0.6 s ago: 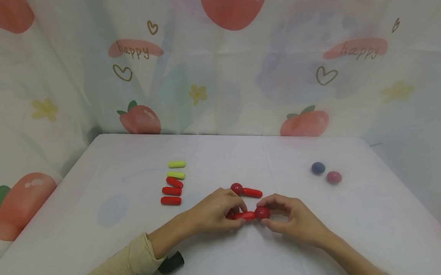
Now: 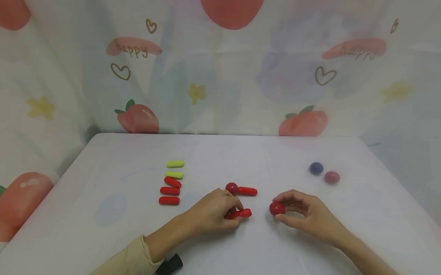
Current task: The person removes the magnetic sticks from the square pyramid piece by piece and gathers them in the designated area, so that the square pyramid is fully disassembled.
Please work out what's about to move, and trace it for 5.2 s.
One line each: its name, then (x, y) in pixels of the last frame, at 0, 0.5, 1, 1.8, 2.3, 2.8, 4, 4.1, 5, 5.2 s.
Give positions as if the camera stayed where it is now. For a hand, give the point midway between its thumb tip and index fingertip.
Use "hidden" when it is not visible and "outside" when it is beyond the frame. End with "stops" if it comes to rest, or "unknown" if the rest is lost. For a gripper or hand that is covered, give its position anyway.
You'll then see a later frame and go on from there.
red magnetic ball: (277, 209) (316, 194) (327, 190) (326, 183) stops
red magnetic ball: (229, 214) hidden hidden (246, 227) (251, 220) (251, 219) stops
red magnetic ball: (232, 189) (232, 190) (233, 191) (235, 190) (236, 188) stops
red magnetic stick: (241, 214) (241, 219) (241, 219) (244, 212) (236, 214) (234, 215) (186, 184) (175, 177) (153, 174) (152, 177)
red magnetic stick: (247, 191) (247, 193) (250, 195) (249, 187) (248, 182) stops
left hand: (248, 216) (248, 220) (247, 222) (253, 216) (248, 217) (247, 218) (199, 185) (188, 178) (163, 173) (166, 166)
right hand: (283, 209) (319, 193) (333, 189) (330, 187) (296, 197) (257, 219) (258, 221) stops

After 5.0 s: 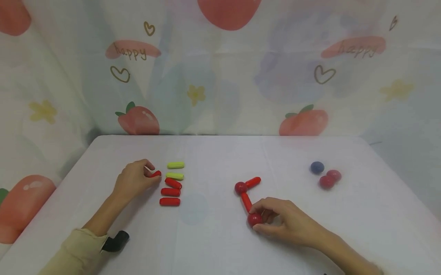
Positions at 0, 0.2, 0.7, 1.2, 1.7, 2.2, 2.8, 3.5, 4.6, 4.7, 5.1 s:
red magnetic ball: (255, 220) (255, 221) (257, 222) (261, 223) (262, 218) (262, 216) (263, 217) (286, 212) (343, 190) stops
red magnetic stick: (247, 202) (246, 204) (246, 207) (245, 212) (245, 215) (244, 216) (245, 217) (244, 217) (250, 217) (252, 216) (261, 213)
red magnetic stick: (253, 183) (251, 183) (246, 185) (235, 185) hidden hidden hidden hidden hidden hidden hidden
left hand: (164, 174) (166, 168) (220, 186) (252, 212) (251, 215) (251, 217) (253, 218) (252, 218) (261, 219) (263, 217) (273, 214)
right hand: (260, 221) (261, 223) (260, 224) (265, 224) (266, 220) (266, 219) (268, 220) (292, 212) (348, 189) (351, 187) (331, 186)

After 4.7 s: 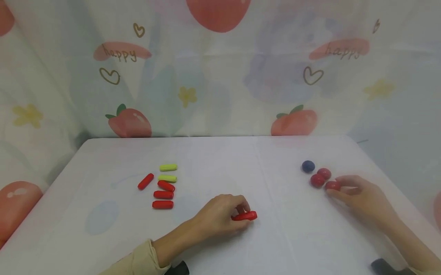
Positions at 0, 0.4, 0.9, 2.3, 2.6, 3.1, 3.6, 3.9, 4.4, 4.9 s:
red magnetic stick: (245, 216) (254, 212) (259, 217) (234, 217) (235, 217) (214, 206) (147, 190) (140, 195) stops
red magnetic stick: hidden hidden (251, 199) (255, 200) (255, 200) (258, 199) (256, 199) (256, 200) (257, 201) (239, 205)
left hand: (256, 217) (265, 213) (268, 221) (241, 218) (242, 217) (222, 209) (157, 193) (150, 197) (151, 195) (200, 198)
right hand: (340, 185) (321, 183) (274, 214) (256, 224) (257, 224) (260, 222) (259, 222) (259, 223) (257, 223) (256, 220)

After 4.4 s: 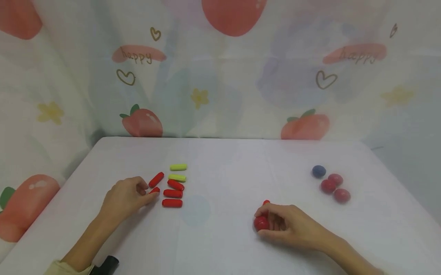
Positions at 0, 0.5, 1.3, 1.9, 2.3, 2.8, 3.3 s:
red magnetic ball: (261, 223) (260, 221) (259, 221) (261, 215) (259, 218) (286, 214) (317, 209)
red magnetic stick: (266, 204) (247, 207) (241, 214) (243, 213) (240, 209) (212, 203) (162, 204)
left hand: (161, 193) (209, 199) (248, 213) (249, 214) (247, 211) (219, 206) (173, 206)
right hand: (266, 226) (264, 223) (266, 223) (267, 218) (267, 220) (292, 216) (320, 210)

